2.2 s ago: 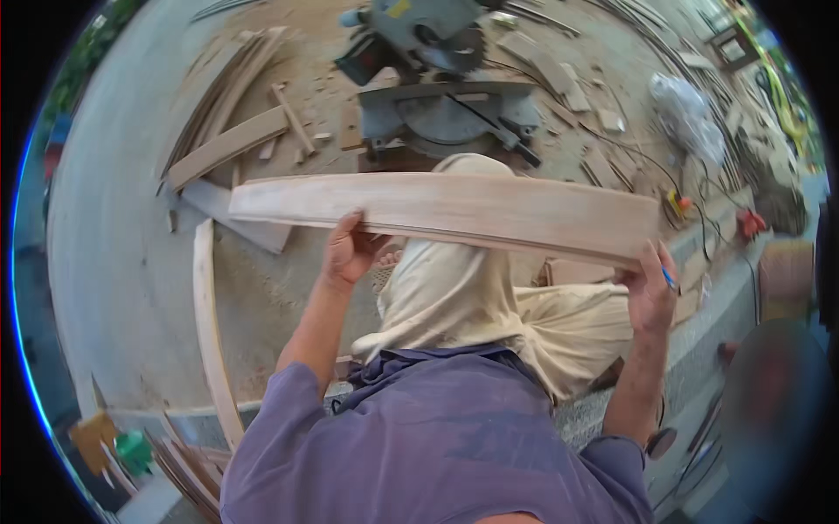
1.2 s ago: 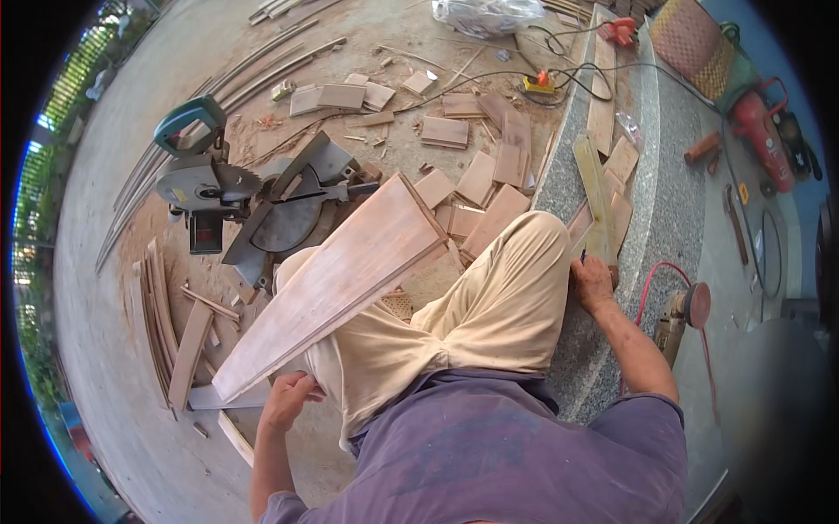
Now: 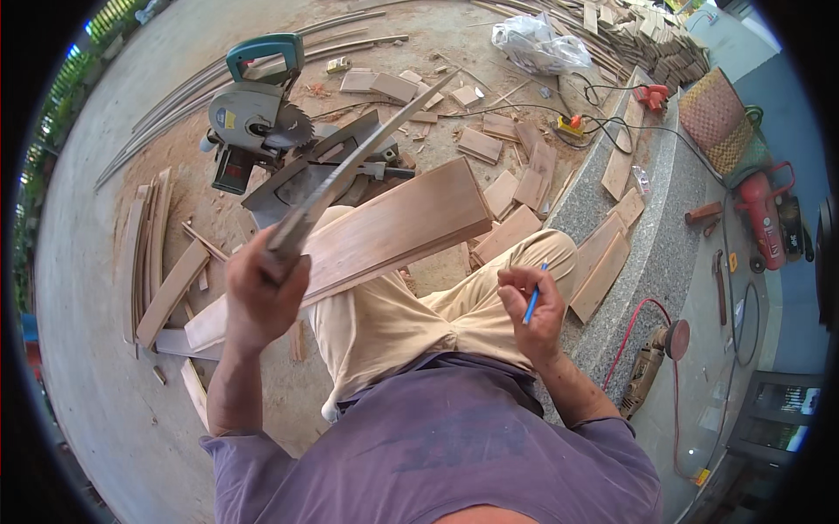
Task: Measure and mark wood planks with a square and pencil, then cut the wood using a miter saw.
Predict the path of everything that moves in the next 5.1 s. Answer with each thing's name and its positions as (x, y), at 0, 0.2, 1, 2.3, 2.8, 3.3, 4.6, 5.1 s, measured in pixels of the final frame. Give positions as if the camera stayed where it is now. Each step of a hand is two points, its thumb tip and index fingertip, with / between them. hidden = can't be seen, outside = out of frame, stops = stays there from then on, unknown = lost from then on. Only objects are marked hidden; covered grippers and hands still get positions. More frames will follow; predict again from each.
pale wooden plank: (361, 245) (343, 256) (358, 252) (326, 264) (325, 262) (325, 264) (317, 265) (323, 262)
metal try square with wooden handle: (328, 190) (406, 189) (301, 174) (415, 182) (416, 181) (413, 181) (404, 177) (404, 173)
blue pencil: (534, 297) (539, 235) (546, 232) (501, 225) (499, 221) stops
left hand: (292, 260)/(288, 229) (377, 271)/(371, 254) (269, 263)/(251, 246) (417, 295)/(398, 248) (420, 293)/(403, 244) (419, 290)/(401, 243) (417, 288)/(400, 237) (421, 283)/(403, 232)
right hand: (495, 294)/(511, 268) (513, 213)/(494, 204) (520, 207)/(497, 208) (473, 205)/(457, 208) (466, 204)/(453, 209) stops

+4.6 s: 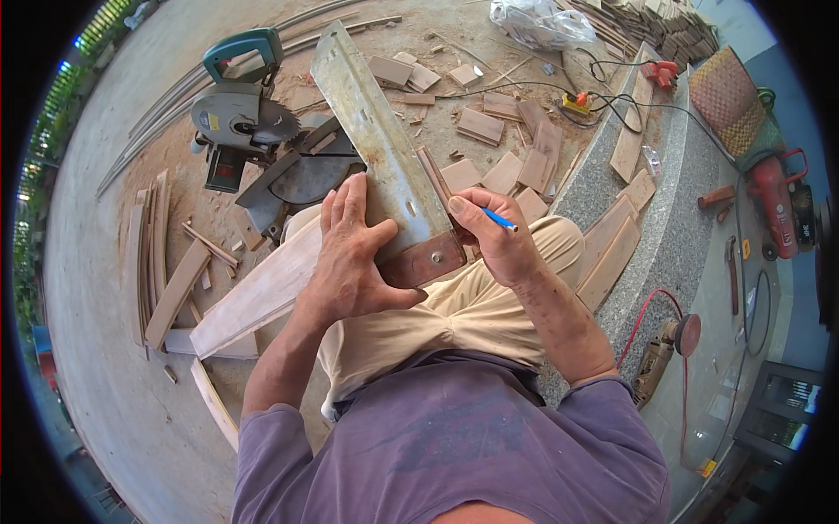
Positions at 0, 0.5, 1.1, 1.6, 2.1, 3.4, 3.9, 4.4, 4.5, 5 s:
pale wooden plank: (312, 262) (319, 258) (325, 255) (333, 255) (336, 254) (310, 241) (271, 158) (361, 245) (365, 240) (279, 260)
metal try square with wooden handle: (391, 170) (389, 165) (387, 165) (388, 161) (387, 163) (385, 195) (615, 152) (616, 173) (609, 167) (465, 98)
blue pencil: (497, 219) (497, 212) (553, 202) (475, 170) (449, 161) (488, 261) (659, 247) hidden hidden hidden
left hand: (408, 289)/(388, 235) (411, 283)/(391, 230) (411, 281)/(388, 231) (417, 279)/(392, 224) (418, 281)/(395, 223) (311, 315)/(272, 248) (241, 262)/(226, 231) (360, 255)/(352, 237) (365, 250)/(355, 234) (326, 344)/(313, 341)
right hand: (456, 198)/(441, 211) (454, 196)/(440, 207) (512, 162)/(502, 153) (447, 166)/(443, 156) (435, 162)/(428, 150) (446, 257)/(431, 247) (652, 213)/(634, 183) (648, 231)/(630, 210) (642, 226)/(622, 206) (548, 153)/(512, 147)

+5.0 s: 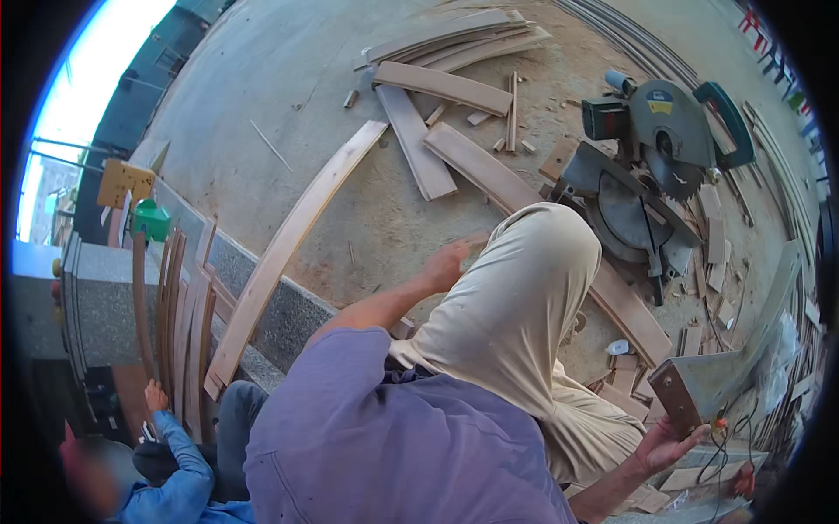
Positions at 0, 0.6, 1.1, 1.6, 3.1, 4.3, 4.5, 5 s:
metal try square with wooden handle: (734, 360) (694, 241) (673, 211) (671, 249) (707, 410) (696, 396) (705, 388) (726, 328)
yellowish knotted wooden plank: (282, 246) (281, 250) (277, 259) (305, 225) (418, 226) (470, 188) (453, 190) (288, 226)
left hand: (474, 275)/(470, 258) (307, 257)/(290, 244) (293, 281)/(279, 266) (293, 271)/(276, 255) (399, 147)/(397, 159) (434, 154)/(446, 153) (422, 151)/(433, 152) (282, 241)/(287, 236)
right hand: (702, 439)/(704, 410) (703, 339)/(693, 310) (693, 292)/(683, 270) (690, 336)/(684, 309) (683, 473)/(688, 452) (677, 460)/(679, 441) (683, 457)/(685, 438) (706, 413)/(706, 387)

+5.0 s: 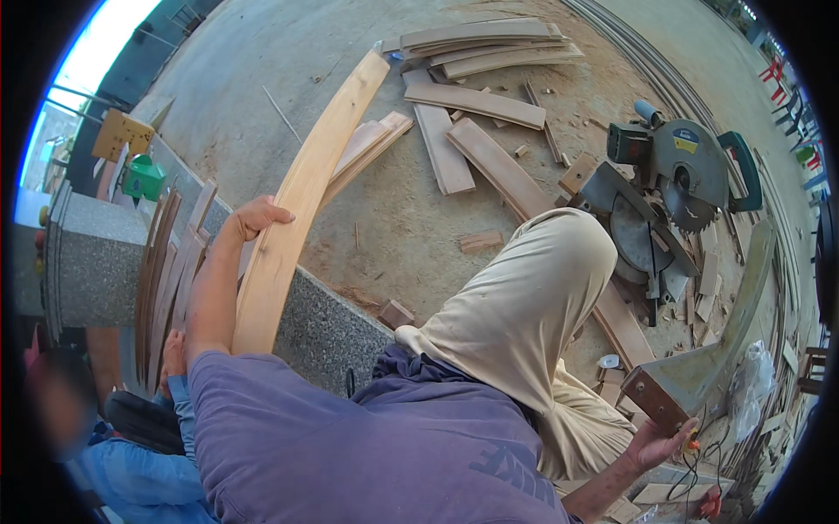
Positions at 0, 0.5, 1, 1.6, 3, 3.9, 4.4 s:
metal try square with wooden handle: (714, 354) (690, 285) (650, 229) (616, 177) (724, 292) (716, 376) (704, 409)
yellowish knotted wooden plank: (299, 199) (234, 178) (218, 179) (369, 191) stops
pinkish wooden plank: (357, 147) (357, 147) (357, 147) (277, 245) (436, 159) (428, 160) (520, 253)
left hand: (289, 215)/(294, 210) (247, 220)/(247, 211) (237, 228)/(231, 220) (310, 240)/(293, 229) (306, 228)/(294, 201) (451, 46)/(452, 55) (467, 181)/(466, 187)
right hand: (690, 428)/(691, 405) (694, 368)/(687, 346) (679, 302)/(668, 285) (660, 229)/(651, 216) (720, 378)/(718, 352) (693, 458)/(702, 437) (679, 478)/(686, 452)

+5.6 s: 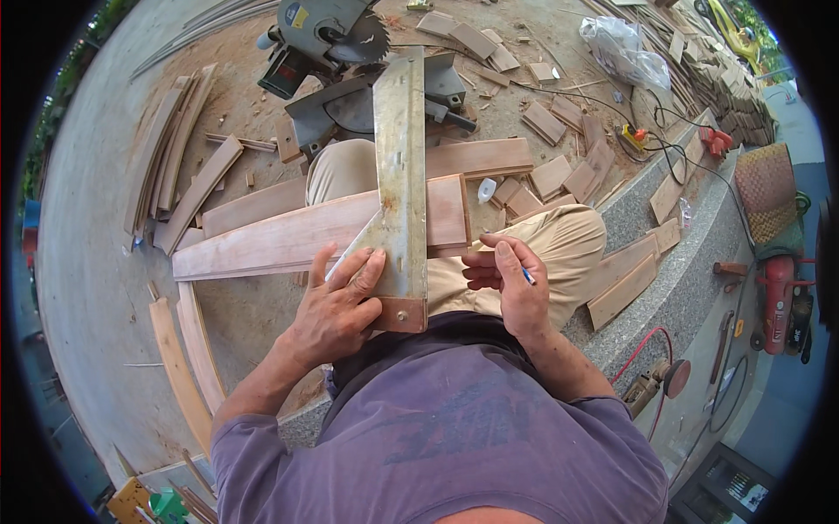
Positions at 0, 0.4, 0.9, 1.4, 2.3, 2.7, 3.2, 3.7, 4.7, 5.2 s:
metal try square with wooden handle: (401, 210) (402, 189) (405, 180) (421, 173) (420, 171) (419, 165) (421, 165) (419, 164) (440, 174) (611, 222)
blue pencil: (527, 275) (500, 249) (497, 245) (498, 244) (493, 210) (486, 194) (475, 185) (459, 188) hidden hidden
pinkish wooden plank: (328, 233) (314, 235) (309, 235) (316, 235) (314, 233) (309, 236) (303, 236) (302, 235) (333, 227) (331, 234)
left hand: (368, 319)/(361, 313) (376, 309)/(362, 282) (392, 298)/(384, 240) (414, 291)/(406, 233) (416, 281)/(403, 230) (419, 281)/(407, 228) (418, 280)/(408, 228) (419, 282)/(404, 230) (464, 326)/(441, 270) (283, 274)/(274, 236)
right hand: (502, 244)/(482, 243) (469, 230)/(457, 231) (468, 230)/(456, 234) (466, 230)/(456, 231) (504, 209)/(485, 207) (480, 197)/(477, 177) (468, 187)/(460, 173) (459, 193)/(451, 176) (510, 266)/(501, 249) (624, 287)/(617, 277)

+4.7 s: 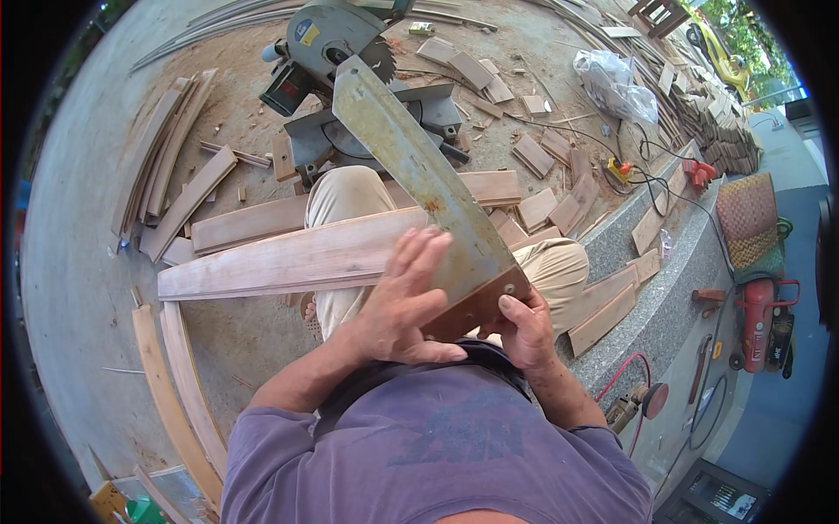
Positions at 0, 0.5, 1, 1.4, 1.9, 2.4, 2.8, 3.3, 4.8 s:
metal try square with wooden handle: (439, 210) (595, 257) (576, 279) (576, 289) (581, 285) (569, 277) (581, 249) (517, 163) (528, 185)
blue pencil: hidden hidden hidden hidden hidden (581, 317) hidden hidden (577, 228)
pinkish wooden plank: (334, 255) (324, 257) (299, 171) (352, 194) (385, 198) (369, 201) stops
light brown wooden plank: (190, 386) (190, 386) (190, 386) (190, 386) (190, 386) (190, 386) (190, 386) (190, 386) (139, 468)
left hand: (457, 355)/(437, 301) (275, 294)/(268, 256) (267, 217)/(259, 178) (317, 232)/(312, 205) (394, 219)/(391, 196) (332, 252)/(323, 240) (304, 326)/(296, 323) (242, 395)/(227, 398) (219, 429)/(207, 434)
right hand: (502, 299)/(492, 282) (605, 317)/(599, 308) (590, 334)/(587, 326) (577, 344)/(576, 342) (580, 341)/(580, 339) (566, 319)/(572, 316) (584, 263)/(578, 265) (537, 210)/(546, 209) (551, 222)/(561, 218)

